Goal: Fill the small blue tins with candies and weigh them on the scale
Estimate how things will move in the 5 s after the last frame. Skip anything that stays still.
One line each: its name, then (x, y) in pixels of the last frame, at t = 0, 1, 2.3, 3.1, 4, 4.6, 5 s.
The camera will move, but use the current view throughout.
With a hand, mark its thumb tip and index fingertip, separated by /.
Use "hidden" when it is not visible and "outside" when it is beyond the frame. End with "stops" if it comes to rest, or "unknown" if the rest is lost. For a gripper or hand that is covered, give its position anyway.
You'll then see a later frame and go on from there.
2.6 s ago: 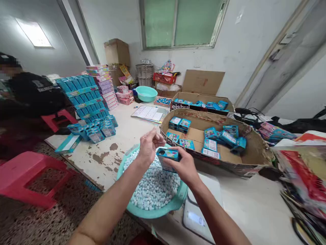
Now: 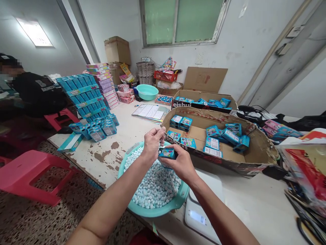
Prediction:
small blue tin: (167, 155) (174, 158) (213, 177) stops
small blue tin: (188, 142) (188, 142) hidden (186, 156) (165, 159) (167, 158) (169, 158)
handful of white and blue candies: hidden hidden hidden (150, 154) (155, 146) (158, 149) hidden
left hand: (167, 127)/(163, 134) (172, 126)/(166, 132) (159, 162)/(163, 159) (151, 143)/(151, 146) (158, 127)/(155, 134) (164, 129)/(161, 136) (169, 132)/(166, 135)
right hand: (162, 157)/(164, 149) (171, 159)/(174, 151) unknown

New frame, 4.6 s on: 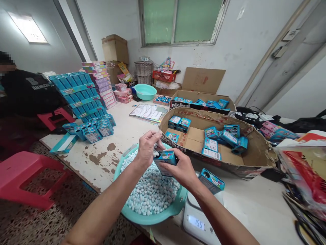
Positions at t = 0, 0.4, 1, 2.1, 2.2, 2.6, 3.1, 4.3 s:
small blue tin: (166, 161) (168, 161) (180, 163) (163, 163) (163, 163) (165, 161) (166, 162) (245, 194)
left hand: (163, 132)/(159, 139) (167, 135)/(165, 138) (159, 156)/(158, 152) (152, 134)/(151, 140) (153, 134)/(152, 140) (159, 131)/(156, 139) (163, 132)/(160, 136) (170, 154)/(169, 154)
right hand: (161, 162)/(163, 154) (163, 161)/(164, 153) (178, 165)/(180, 155) (158, 166)/(160, 157) (158, 166)/(160, 156) (159, 163)/(162, 155) (161, 162)/(163, 154) (241, 196)/(246, 184)

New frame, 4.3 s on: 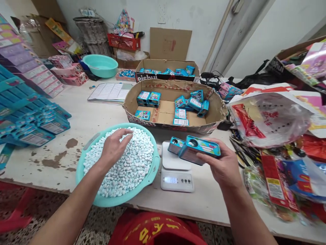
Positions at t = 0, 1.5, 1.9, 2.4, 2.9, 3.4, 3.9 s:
small blue tin: (176, 146) (83, 130) (80, 133) stops
small blue tin: (201, 150) (179, 149) (179, 149) (179, 149) (179, 147) (145, 152) (137, 149)
left hand: (133, 134)/(134, 134) (82, 125)/(70, 121) (105, 120)/(103, 115) (157, 136)/(159, 131) (137, 147)/(135, 146) (101, 120)/(107, 130) (117, 110)/(121, 127)
right hand: (196, 153)/(201, 142) (211, 152)/(211, 149) (205, 155)/(207, 151) (192, 159)/(199, 150) (177, 149)/(182, 145) (142, 156)/(145, 150) (137, 153)/(140, 148)

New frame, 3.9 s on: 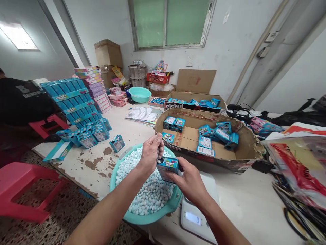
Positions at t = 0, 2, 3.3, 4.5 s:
small blue tin: (168, 168) (206, 179) (138, 129) (127, 141)
small blue tin: (205, 142) (214, 123) (235, 218) (260, 243)
left hand: (163, 133)/(161, 146) (164, 164)/(163, 163) (137, 132)/(134, 127) (155, 160)/(150, 157)
right hand: (168, 172)/(171, 168) (212, 127)/(214, 123) (231, 211)/(229, 205) (265, 234)/(253, 231)

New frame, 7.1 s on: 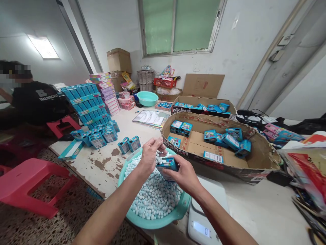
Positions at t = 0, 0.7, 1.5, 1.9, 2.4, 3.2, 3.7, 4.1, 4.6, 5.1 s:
small blue tin: (167, 165) (169, 168) (174, 172) (162, 168) (164, 168) (164, 167) (204, 179) (216, 188) (219, 192) (219, 192)
handful of white and blue candies: (159, 159) hidden hidden (150, 155) (155, 157) hidden hidden hidden hidden hidden
left hand: (164, 138)/(161, 145) (163, 136)/(161, 143) (158, 159)/(156, 163) (153, 140)/(152, 143) (159, 139)/(155, 148) (167, 140)/(161, 147) (158, 167)/(157, 169) (159, 171)/(159, 168) (160, 171)/(159, 171) (159, 172)/(157, 173)
right hand: (164, 168)/(166, 160) (167, 168)/(168, 160) (172, 170)/(174, 163) (158, 170)/(161, 162) (159, 169)/(161, 160) (160, 171)/(160, 162) (202, 181)/(203, 171) (212, 191)/(214, 184) (249, 212)/(249, 208) (247, 213)/(249, 211)

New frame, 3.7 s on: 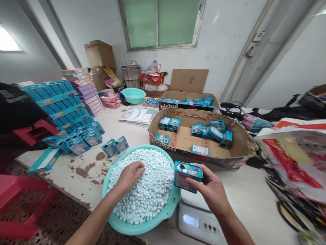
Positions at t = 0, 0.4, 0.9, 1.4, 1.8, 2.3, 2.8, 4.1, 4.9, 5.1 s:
small blue tin: (188, 176) (201, 182) (204, 185) stops
left hand: (144, 167)/(144, 170) (146, 171)/(147, 168) (148, 171)/(146, 171) (147, 172)/(145, 174) (145, 178)/(145, 176) (141, 161)/(140, 160) (194, 174)/(197, 179) (187, 172)/(187, 175) (201, 184)/(202, 184) (204, 183)/(201, 183)
right hand: (187, 177)/(188, 167) (199, 184)/(200, 176) (231, 198)/(231, 194) (229, 200)/(231, 197) (226, 201)/(227, 198) (229, 201)/(229, 198) (233, 200)/(232, 198) (236, 207)/(235, 205) unknown

